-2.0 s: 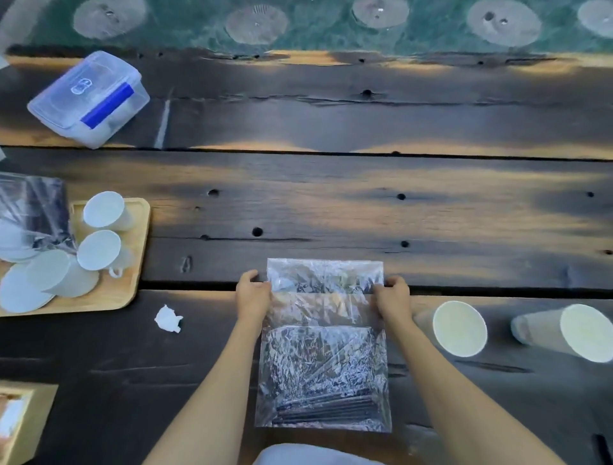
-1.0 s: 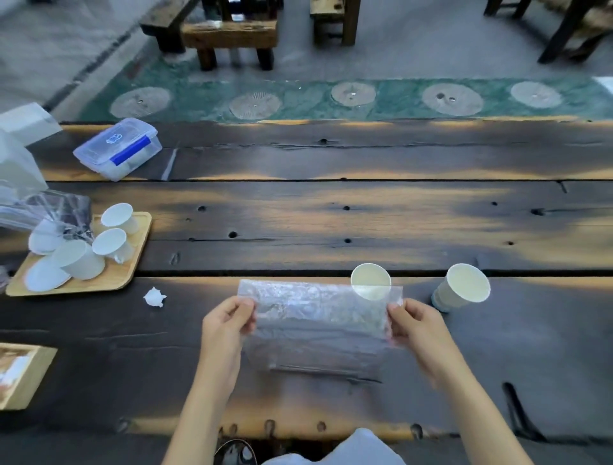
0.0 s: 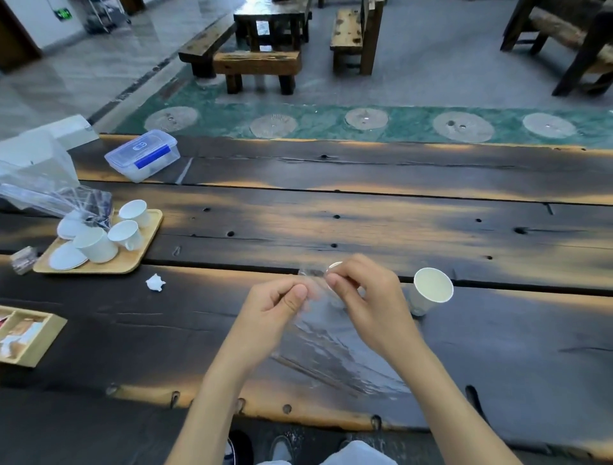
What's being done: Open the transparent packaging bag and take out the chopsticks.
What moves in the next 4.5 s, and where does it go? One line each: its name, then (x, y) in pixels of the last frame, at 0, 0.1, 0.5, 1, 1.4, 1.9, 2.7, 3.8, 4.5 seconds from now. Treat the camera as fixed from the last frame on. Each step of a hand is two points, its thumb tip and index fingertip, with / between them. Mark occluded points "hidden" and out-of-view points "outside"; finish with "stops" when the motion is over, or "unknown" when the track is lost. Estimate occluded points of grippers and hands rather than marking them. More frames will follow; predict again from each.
transparent plastic bag: (333, 337) (329, 337) (321, 329) (313, 309) (323, 305) (303, 287) (299, 285) (291, 302) (317, 306)
bunch of plastic-wrapped chopsticks: (311, 372) (304, 376) (290, 364) (289, 353) (269, 332) (218, 311) (208, 311) (198, 306) (225, 306)
bunch of bare black chopsticks: (311, 374) (304, 378) (290, 366) (289, 354) (268, 332) (218, 311) (208, 311) (198, 306) (225, 306)
left hand: (305, 285)/(319, 299) (296, 286)/(307, 305) (268, 264)/(277, 287) (228, 300)/(221, 297) (273, 322)/(295, 327) (228, 305)/(235, 306) (217, 302)/(224, 307) (212, 302)/(218, 307) (238, 300)/(239, 309)
right hand: (329, 272)/(329, 282) (341, 261)/(339, 276) (330, 291)/(331, 294) (311, 244)/(315, 249) (336, 238)/(335, 251) (400, 249)/(402, 258) (406, 280)/(403, 270) (368, 292)/(373, 293) (395, 292)/(398, 298)

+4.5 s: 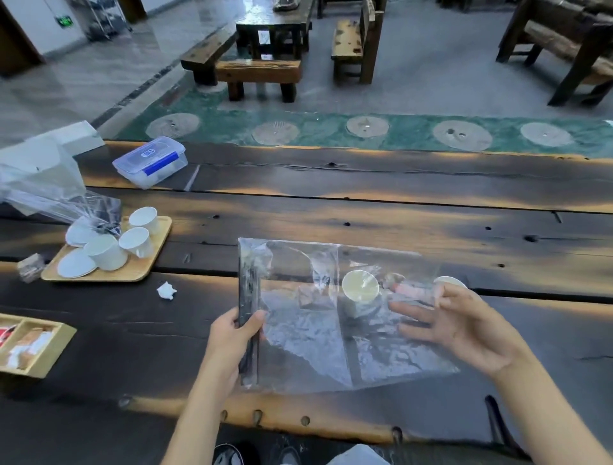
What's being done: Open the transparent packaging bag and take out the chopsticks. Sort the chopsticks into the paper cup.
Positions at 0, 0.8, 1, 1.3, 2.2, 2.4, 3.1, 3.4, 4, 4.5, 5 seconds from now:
transparent plastic bag: (343, 316) (385, 368) (376, 370) (378, 359) (262, 313) (264, 314) (253, 295) (256, 286) stops
bunch of plastic-wrapped chopsticks: (249, 316) (301, 338) (301, 341) (317, 338) (360, 261) (360, 258) (329, 317) (325, 351) (314, 348) stops
bunch of bare black chopsticks: (249, 316) (302, 338) (301, 341) (318, 338) (363, 262) (364, 258) (331, 316) (327, 349) (318, 346) stops
left hand: (262, 309)/(263, 319) (297, 319)/(309, 325) (294, 323)/(298, 333) (301, 314)/(298, 309) (230, 335)/(236, 336) (239, 328)/(242, 329) (224, 333)/(231, 341) (234, 375)/(245, 375) (290, 353)/(291, 353) (298, 352)/(294, 354) (289, 360)/(291, 353)
right hand: (430, 303)/(434, 309) (299, 322)/(299, 320) (296, 316)/(301, 320) (307, 302)/(306, 316) (365, 242)/(364, 244) (368, 238)/(367, 239) (326, 299)/(325, 298) (320, 334)/(320, 330) (339, 340)/(336, 332) (333, 352)/(339, 356) (334, 350)/(340, 355)

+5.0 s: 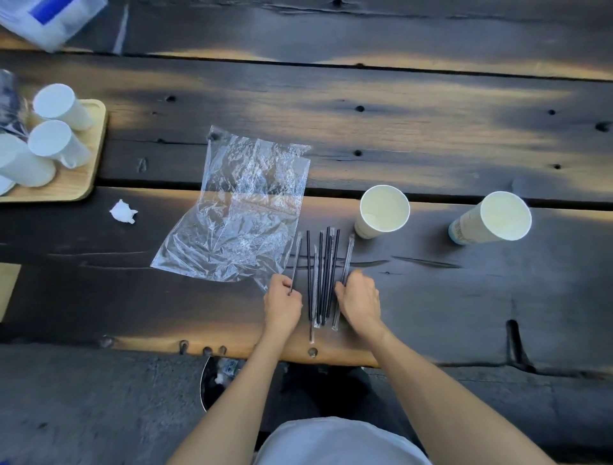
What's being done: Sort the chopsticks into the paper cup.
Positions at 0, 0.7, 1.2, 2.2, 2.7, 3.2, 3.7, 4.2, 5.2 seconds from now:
bunch of plastic-wrapped chopsticks: (318, 283) (311, 281) (308, 281) (296, 277) (287, 287) (282, 290) (293, 287) (315, 287) (448, 287)
bunch of bare black chopsticks: (325, 276) (325, 276) (325, 276) (325, 276) (325, 276) (329, 270) (369, 263) stops
left hand: (291, 295)/(294, 287) (301, 280)/(309, 281) (307, 285)/(308, 290) (301, 275)/(303, 279) (290, 278)/(301, 278) (280, 279)/(291, 280) (294, 282)/(302, 279) (315, 281)/(326, 283) (421, 293)/(426, 312)
right hand: (345, 282)/(352, 287) (329, 282)/(327, 287) (333, 274)/(333, 281) (339, 277)/(342, 282) (318, 271)/(319, 279) (323, 271)/(330, 269) (321, 274)/(321, 279) (322, 276)/(324, 281) (459, 278)/(460, 272)

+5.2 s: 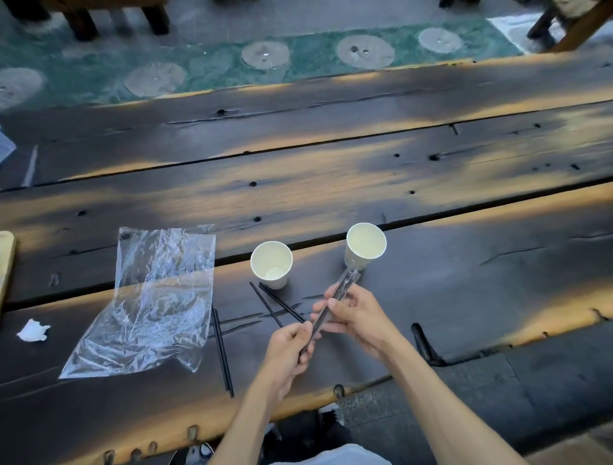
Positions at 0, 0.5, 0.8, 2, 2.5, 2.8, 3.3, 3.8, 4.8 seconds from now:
bunch of plastic-wrapped chopsticks: (326, 311) (409, 233) (385, 231) (389, 242) stops
bunch of bare black chopsticks: (278, 305) (278, 305) (278, 305) (248, 334) (241, 337) (238, 339) (271, 303) (304, 231) (285, 254)
left hand: (310, 323)/(318, 338) (277, 360)/(259, 322) (276, 361)/(258, 321) (242, 342)/(243, 333) (237, 339)/(248, 348) (233, 336)/(243, 347) (243, 331)/(249, 346) (250, 370)/(235, 324) (148, 383)/(145, 382)
right hand: (328, 300)/(328, 295) (413, 228)/(413, 224) (382, 223)/(381, 222) (254, 334)/(251, 331) (244, 342)/(243, 339) (233, 330)/(228, 322) (266, 299)/(263, 292) (295, 231)/(294, 224) (255, 332)/(250, 333)

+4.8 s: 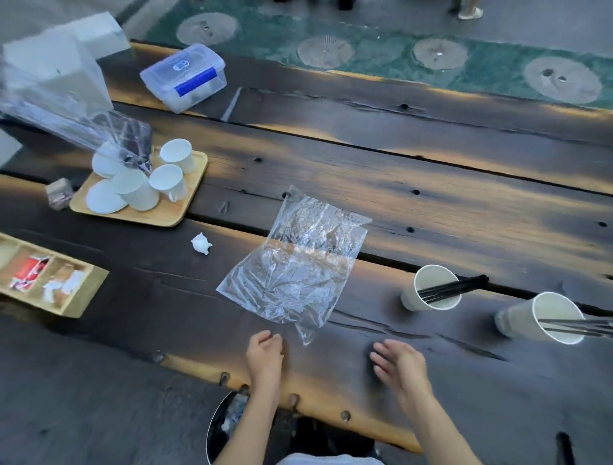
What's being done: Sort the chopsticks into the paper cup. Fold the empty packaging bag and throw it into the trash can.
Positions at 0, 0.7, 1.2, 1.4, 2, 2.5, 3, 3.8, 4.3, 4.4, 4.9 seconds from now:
transparent plastic bag: (303, 265) (306, 287) (315, 297) (319, 288) (331, 286) (335, 276) (335, 279) (324, 287) (322, 287) (320, 281) (311, 298)
left hand: (278, 337)/(273, 334) (247, 330)/(254, 334) (266, 305)/(266, 307) (279, 265)/(275, 269) (284, 261)/(285, 268) (293, 276)/(286, 271) (280, 252)/(280, 258) (268, 245)/(268, 241) (274, 233)/(269, 221) (274, 228)/(273, 221) (258, 252)/(262, 246)
right hand: (388, 346)/(381, 344) (340, 351)/(348, 363) (365, 364)/(369, 368) (367, 358)/(372, 361) (378, 338)/(373, 344) (330, 327)/(328, 327) (321, 345)/(319, 349) (368, 253)/(371, 244) (365, 254)/(369, 248) (365, 253)/(367, 242) (361, 258)/(357, 255)

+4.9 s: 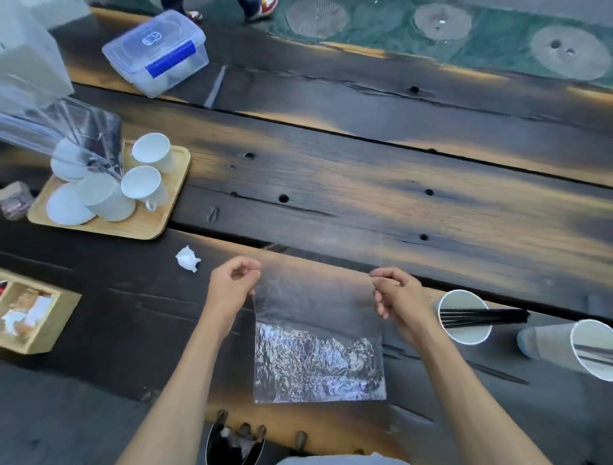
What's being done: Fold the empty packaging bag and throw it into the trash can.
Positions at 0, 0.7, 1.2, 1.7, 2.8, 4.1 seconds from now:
left hand: (255, 275)/(260, 271) (249, 309)/(260, 301) (255, 355)/(267, 348) (282, 343)/(288, 329) (315, 319)/(308, 289) (282, 313)/(275, 287)
right hand: (375, 282)/(371, 278) (406, 261)/(372, 271) (389, 328)/(382, 322) (361, 326)/(362, 324) (323, 319)/(320, 296) (320, 324)/(325, 321)

